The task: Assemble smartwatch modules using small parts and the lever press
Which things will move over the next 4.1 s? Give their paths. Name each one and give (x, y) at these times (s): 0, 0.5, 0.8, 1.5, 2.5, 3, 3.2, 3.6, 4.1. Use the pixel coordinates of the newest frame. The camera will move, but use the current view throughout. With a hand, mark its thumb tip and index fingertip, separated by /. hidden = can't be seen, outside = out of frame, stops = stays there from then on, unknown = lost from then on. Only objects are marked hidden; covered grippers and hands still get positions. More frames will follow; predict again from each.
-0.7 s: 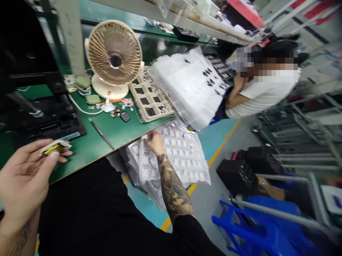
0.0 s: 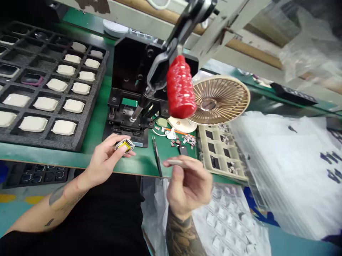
smartwatch case with yellow battery: (125, 145) (126, 144) (124, 144) (119, 141) (127, 152) (126, 152) (125, 155) (118, 158) (118, 153)
cream watch back cover: (175, 163) (146, 151) (146, 149) (140, 149) (127, 148) (126, 149) (126, 152) (119, 156) (118, 151)
red-handled press lever: (181, 87) (181, 87) (181, 87) (181, 87) (181, 87) (181, 87) (322, 3) outside outside
left hand: (128, 146)/(130, 138) (126, 144)/(127, 138) (128, 146)/(128, 134) (123, 141)/(120, 135) (123, 150)/(131, 141) (130, 160)/(123, 146) (130, 161)/(126, 147) (121, 160)/(122, 149) (115, 158)/(118, 138)
right hand: (175, 165)/(182, 159) (144, 159)/(150, 148) (144, 155)/(149, 145) (139, 154)/(143, 144) (130, 149)/(127, 145) (163, 134)/(167, 82) (218, 75)/(151, 74) (139, 144)/(130, 132) (132, 135)/(123, 124)

